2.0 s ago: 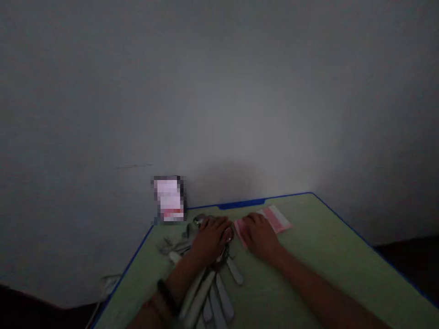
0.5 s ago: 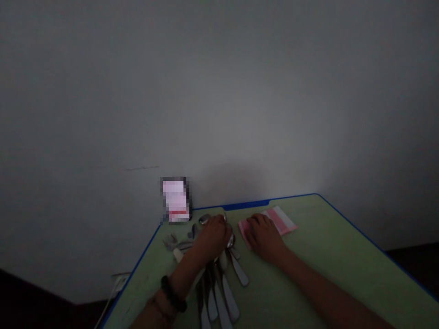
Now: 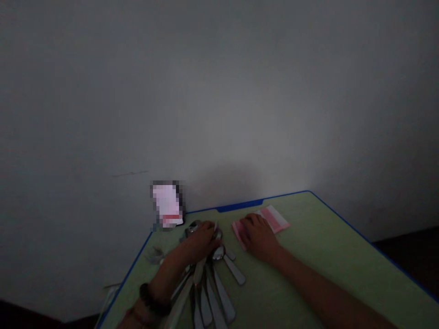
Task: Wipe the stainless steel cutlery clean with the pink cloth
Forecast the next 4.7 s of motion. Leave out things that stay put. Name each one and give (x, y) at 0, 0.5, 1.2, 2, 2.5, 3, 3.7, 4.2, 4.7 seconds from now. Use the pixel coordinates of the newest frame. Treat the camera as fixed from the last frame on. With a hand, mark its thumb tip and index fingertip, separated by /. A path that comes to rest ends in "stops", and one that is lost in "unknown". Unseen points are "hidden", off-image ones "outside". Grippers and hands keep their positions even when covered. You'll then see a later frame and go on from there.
pink and white striped cloth: (264, 222) (264, 222) (264, 222) (264, 222) (262, 224) (266, 192) (255, 186) (260, 184) (257, 191)
short fork with cream handle: hidden (211, 223) (209, 214) (166, 268) (204, 229) (216, 215) (238, 211) (237, 219) (231, 197)
left hand: (219, 240)/(217, 237) (220, 239)/(218, 232) (220, 218)/(222, 215) (178, 256)/(176, 266) (206, 237)/(207, 233) (223, 215)/(218, 218) (237, 211)/(238, 211) (240, 218)/(240, 216) (233, 197)/(235, 197)
right hand: (242, 231)/(241, 223) (242, 231)/(241, 223) (242, 232)/(242, 224) (243, 232)/(242, 224) (245, 244)/(245, 225) (268, 187)/(267, 188) (260, 184)/(253, 179) (265, 182)/(259, 177) (265, 188)/(260, 184)

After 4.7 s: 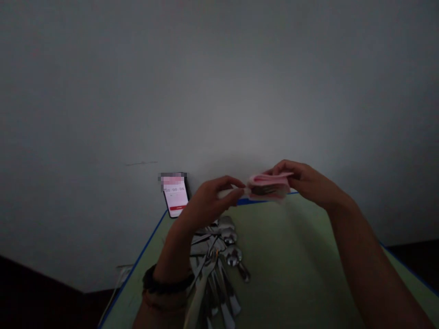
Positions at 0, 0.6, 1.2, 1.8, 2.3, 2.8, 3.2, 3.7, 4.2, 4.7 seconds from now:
pink and white striped cloth: (268, 186) (262, 197) (268, 190) (282, 197) (270, 190) (268, 216) (268, 185) (271, 222) (267, 221) (277, 222)
short fork with cream handle: (241, 191) (241, 193) (244, 194) (241, 188) (247, 199) (230, 204) (235, 203) (238, 207) (236, 206) (243, 208)
left hand: (244, 191)/(245, 191) (247, 199)/(235, 187) (251, 201)/(241, 217) (245, 195)/(238, 185) (257, 206)/(250, 212) (242, 202)/(222, 226) (231, 207)/(230, 217) (240, 215)/(245, 201) (241, 211)/(233, 215) (250, 216)/(239, 215)
right hand: (278, 183)/(272, 179) (268, 206)/(263, 197) (265, 178)/(264, 180) (276, 194)/(267, 190) (269, 178)/(261, 174) (253, 199)/(255, 206) (267, 178)/(269, 179) (263, 211)/(262, 210) (260, 203)/(259, 208) (264, 204)/(264, 209)

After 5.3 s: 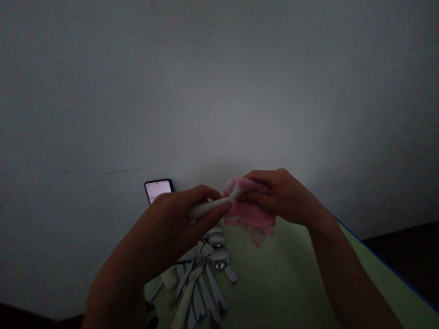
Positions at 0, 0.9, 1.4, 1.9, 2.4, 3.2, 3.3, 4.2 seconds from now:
pink and white striped cloth: (249, 208) (245, 188) (246, 201) (253, 214) (259, 223) (257, 218) (257, 217) (254, 220)
short fork with cream handle: (221, 203) (214, 192) (215, 199) (219, 202) (222, 209) stops
left hand: (225, 208)/(221, 206) (217, 196)/(211, 187) (216, 205)/(213, 198) (226, 207)/(222, 200) (226, 214)/(224, 207) (225, 211)/(222, 204) (225, 211)/(222, 204) (224, 211)/(219, 212)
right hand: (243, 197)/(241, 197) (245, 182)/(242, 176) (248, 194)/(232, 181) (242, 202)/(226, 193) (242, 191)/(228, 181) (243, 204)/(237, 201) (243, 201)/(236, 200) (241, 204)/(231, 200)

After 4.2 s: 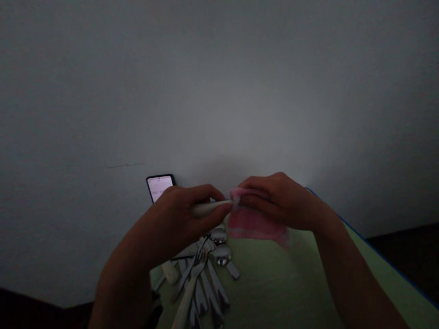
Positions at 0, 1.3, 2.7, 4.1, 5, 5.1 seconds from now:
pink and white striped cloth: (256, 218) (252, 219) (255, 198) (255, 188) (257, 197) (257, 202)
short fork with cream handle: (222, 206) (222, 208) (220, 194) (221, 192) (230, 194) (230, 195)
left hand: (227, 209)/(221, 209) (226, 218)/(213, 227) (225, 203)/(224, 182) (225, 200)/(218, 205) (233, 201)/(230, 200) (233, 202)/(231, 201)
right hand: (243, 202)/(233, 198) (240, 202)/(227, 198) (252, 178)/(243, 172) (257, 176)/(244, 169) (245, 192)/(257, 183) (244, 193)/(258, 186)

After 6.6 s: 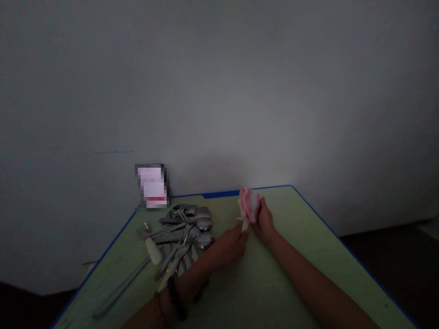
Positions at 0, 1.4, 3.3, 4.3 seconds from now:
pink and white striped cloth: (249, 204) hidden (243, 202) (239, 202)
left hand: (249, 233)/(249, 242) (243, 231)/(246, 239) (243, 234)/(244, 242) (243, 235)/(241, 247)

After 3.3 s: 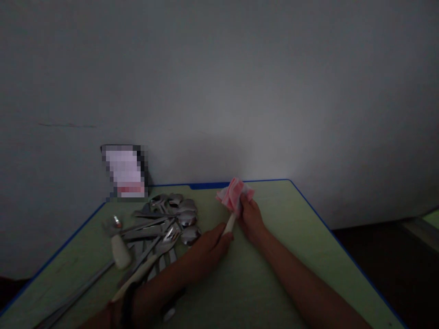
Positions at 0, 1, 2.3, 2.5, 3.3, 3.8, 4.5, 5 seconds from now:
pink and white striped cloth: (235, 196) (230, 196) (229, 197) (232, 196) (228, 199) (235, 193) (242, 190) (238, 190)
short fork with cream handle: (231, 220) (229, 222) (232, 225) (232, 223) (230, 224) (234, 215) (236, 210) (238, 215)
left hand: (232, 235)/(233, 242) (232, 235)/(229, 248) (238, 242)/(233, 250) (234, 235)/(235, 250) (233, 237)/(224, 263) (231, 227)/(226, 252) (233, 225)/(232, 234) (236, 234)/(234, 238)
right hand: (241, 194)/(233, 195) (233, 199)/(228, 198) (236, 196)/(228, 200) (238, 193)/(233, 196) (232, 199)/(229, 199) (240, 193)/(235, 194) stops

